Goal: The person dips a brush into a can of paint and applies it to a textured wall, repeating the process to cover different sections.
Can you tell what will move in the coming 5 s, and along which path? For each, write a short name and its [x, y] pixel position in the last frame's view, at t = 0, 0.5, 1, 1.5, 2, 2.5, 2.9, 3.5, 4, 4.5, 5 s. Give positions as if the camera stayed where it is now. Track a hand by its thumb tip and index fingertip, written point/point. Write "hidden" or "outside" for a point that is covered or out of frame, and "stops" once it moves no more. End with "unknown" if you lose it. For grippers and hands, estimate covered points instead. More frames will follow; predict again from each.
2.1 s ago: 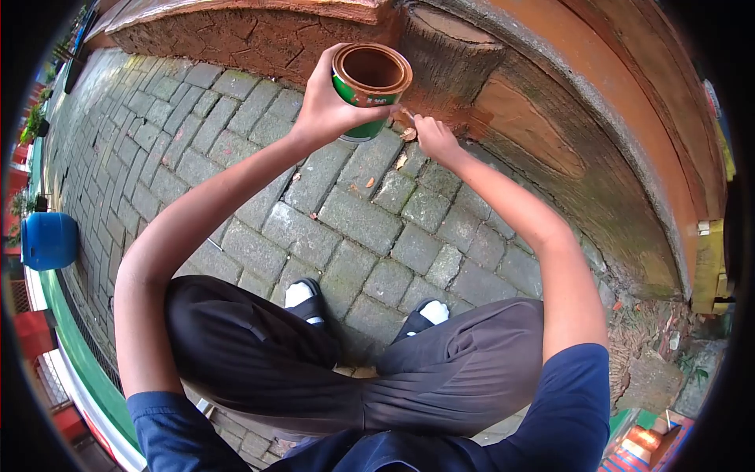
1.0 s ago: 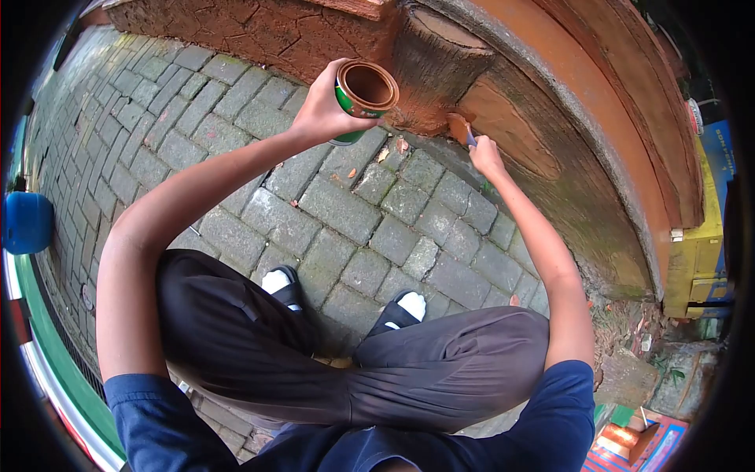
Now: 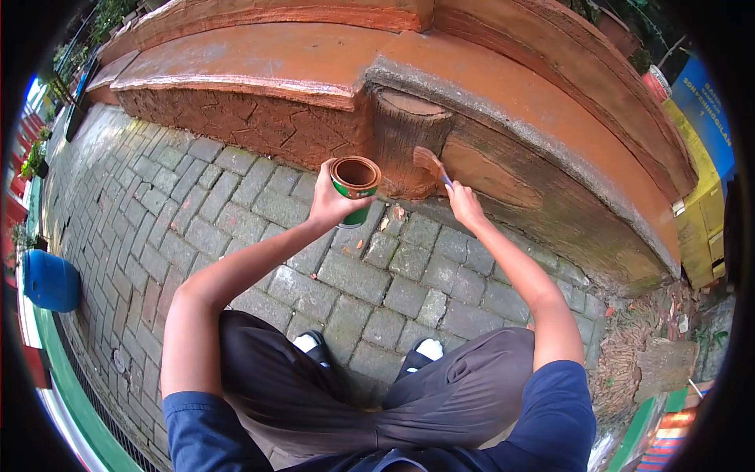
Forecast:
green paint can: [354, 186] [364, 185] [339, 182] [342, 169] [345, 156] [361, 160] [364, 128] [374, 148] [356, 139] [342, 141] [340, 147]
blue-handled paintbrush: [434, 166] [400, 158] [394, 143] [406, 139] [418, 148] [399, 130] [413, 134] [460, 162] [429, 155] [375, 160] [450, 174]
left hand: [373, 198]/[341, 160] [381, 192]/[346, 159] [357, 186]/[322, 159] unknown
right hand: [447, 185]/[454, 189] [386, 168]/[384, 175] [402, 152]/[409, 155] [418, 154]/[424, 163] [434, 166]/[443, 171] [414, 144]/[421, 145] [428, 149]/[436, 156] [468, 184]/[472, 187] [414, 168]/[421, 163] [383, 174]/[385, 174] [462, 189]/[471, 196]

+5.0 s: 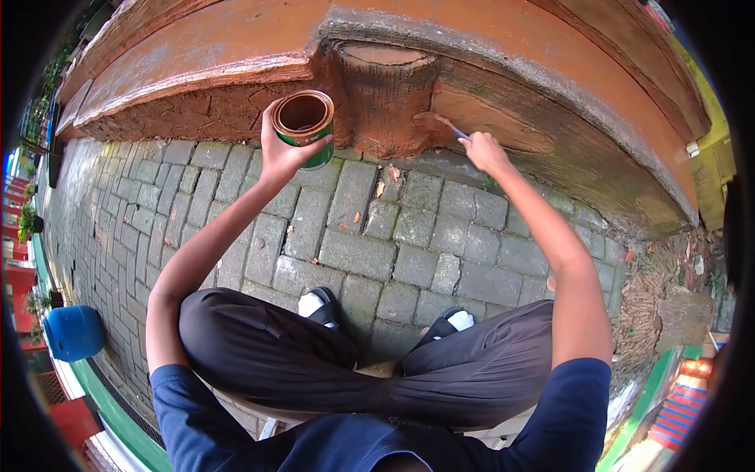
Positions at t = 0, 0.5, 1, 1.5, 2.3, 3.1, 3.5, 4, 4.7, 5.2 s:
green paint can: [304, 126] [371, 119] [389, 119] [397, 89] [326, 147] [331, 117] [298, 135] [321, 132] [427, 169] [429, 166]
blue-handled paintbrush: [445, 125] [551, 167] [542, 158] [462, 128] [377, 82] [418, 92] [422, 66] [359, 61] [422, 165] [430, 167]
left hand: [329, 137]/[287, 99] [392, 137]/[358, 88] [409, 139]/[378, 87] [421, 109]/[385, 55] [354, 160]/[308, 121] [373, 129]/[302, 86] [337, 149]/[269, 104] [361, 158]/[295, 102] [448, 204]/[409, 134] [449, 198]/[412, 134]
right hand: [461, 141]/[472, 147] [554, 183]/[558, 196] [531, 162]/[523, 177] [447, 131]/[449, 137] [396, 107]/[393, 104] [412, 109]/[412, 117] [443, 74]/[445, 82] [401, 44]/[429, 34] [437, 163]/[450, 151] [451, 165]/[464, 151]

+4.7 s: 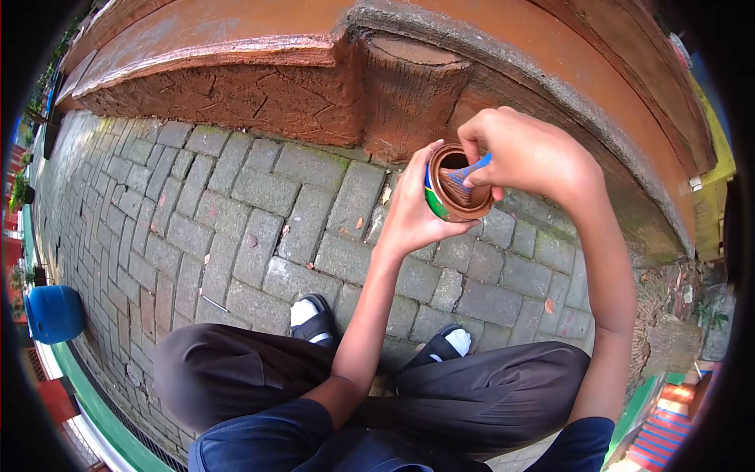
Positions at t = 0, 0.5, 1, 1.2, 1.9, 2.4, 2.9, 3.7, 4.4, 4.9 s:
green paint can: [457, 184] [459, 180] [457, 179] [453, 182] [400, 153] [372, 111] [371, 100] [366, 105] [382, 126] [431, 157]
blue-handled paintbrush: [460, 181] [466, 184] [467, 172] [474, 166] [458, 105] [420, 75] [410, 65] [404, 55] [386, 55] [502, 91]
left hand: [475, 224]/[441, 143] [477, 218]/[445, 143] [475, 217]/[440, 141] [472, 216]/[436, 142] [436, 167]/[375, 129] [408, 111]/[349, 92] [404, 99]/[347, 80] [394, 104]/[341, 90] [411, 136]/[354, 112] [453, 176]/[410, 133]
right hand: [477, 181]/[493, 169] [489, 184]/[506, 171] [493, 174]/[513, 159] [508, 165]/[528, 152] [503, 107]/[502, 101] [461, 78]/[461, 79] [451, 70]/[451, 73] [438, 62]/[437, 64] [411, 69]/[425, 78] [520, 122]/[525, 133]

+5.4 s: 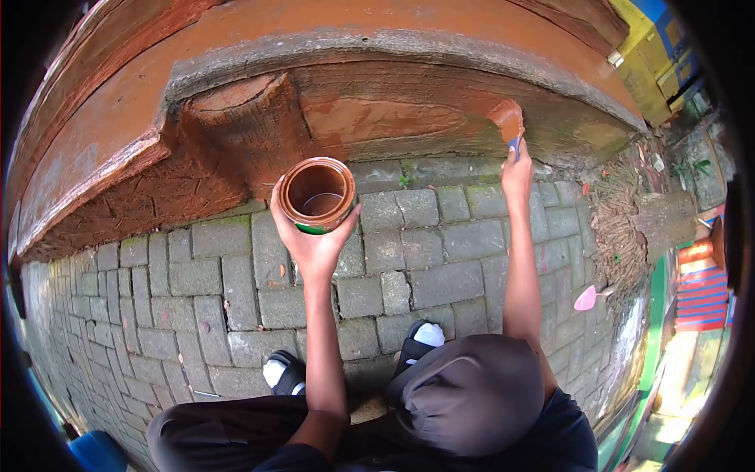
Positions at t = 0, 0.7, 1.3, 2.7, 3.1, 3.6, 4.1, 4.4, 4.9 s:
green paint can: [317, 197] [211, 153] [196, 240] [183, 265] stops
blue-handled paintbrush: [511, 124] [303, 146] [512, 148] [274, 149] [283, 155] [299, 183] [256, 151] [269, 130] [295, 188]
left hand: [358, 207]/[285, 176] [219, 177]/[190, 119] [221, 269]/[162, 224] [220, 281]/[156, 251] [217, 279]/[151, 251] [222, 276]/[156, 248] [221, 271]/[156, 241] [219, 268]/[154, 238] [219, 275]/[153, 246]
right hand: [506, 146]/[508, 141] [317, 176]/[321, 158] [501, 162]/[499, 172] [290, 171]/[293, 189] [302, 171]/[307, 198] [305, 189]/[311, 208] [281, 172]/[303, 179] [283, 168]/[294, 166] [303, 208]/[307, 220]

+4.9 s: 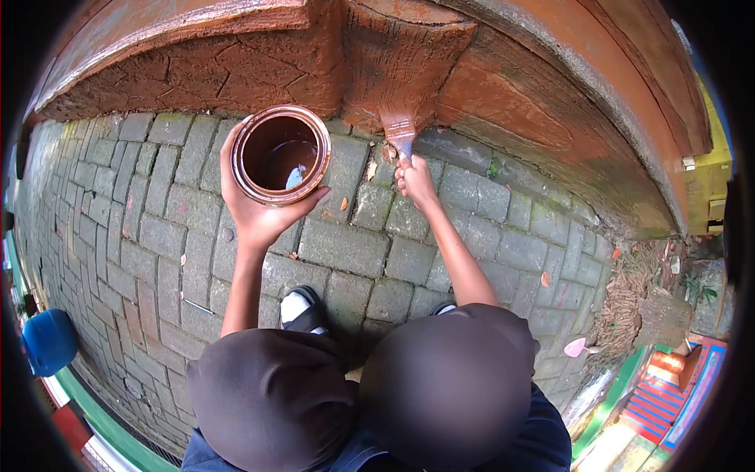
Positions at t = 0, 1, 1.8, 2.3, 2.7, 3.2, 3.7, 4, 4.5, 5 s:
green paint can: [281, 156] [276, 159] [270, 158] [265, 160] [284, 154] [323, 143] [516, 145] [470, 155] [467, 188] [448, 226]
blue-handled paintbrush: [400, 130] [392, 53] [369, 47] [373, 95] [408, 22] [552, 129] [629, 156] [636, 168] [547, 221] [468, 247]
left hand: [324, 190]/[245, 121] [320, 193]/[240, 125] [317, 193]/[237, 125] [309, 193]/[231, 129] unknown
right hand: [400, 152]/[397, 166] [394, 98]/[397, 114] [381, 77]/[390, 105] [401, 113]/[409, 150] [432, 46]/[447, 80] [559, 148]/[553, 172] [637, 205]/[634, 204] [674, 222]/[668, 211] [593, 231]/[591, 207] [496, 239]/[497, 238]

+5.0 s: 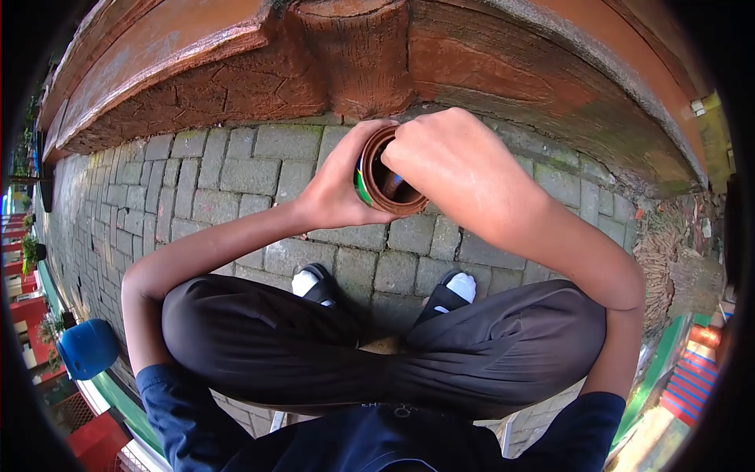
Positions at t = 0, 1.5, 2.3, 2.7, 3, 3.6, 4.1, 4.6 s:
green paint can: [387, 172] [394, 166] [383, 165] [378, 165] [375, 155] [361, 120] [329, 92] [309, 77]
blue-handled paintbrush: [393, 182] [409, 168] [408, 122] [416, 121] [415, 115] [401, 67] [361, 40] [337, 14]
right hand: [421, 172]/[423, 171] [438, 168]/[435, 150] [461, 114]/[470, 102] [476, 112]/[486, 108] [478, 100]/[486, 99] [465, 53]/[469, 56] [413, 38]/[427, 45] [380, 17]/[394, 25]

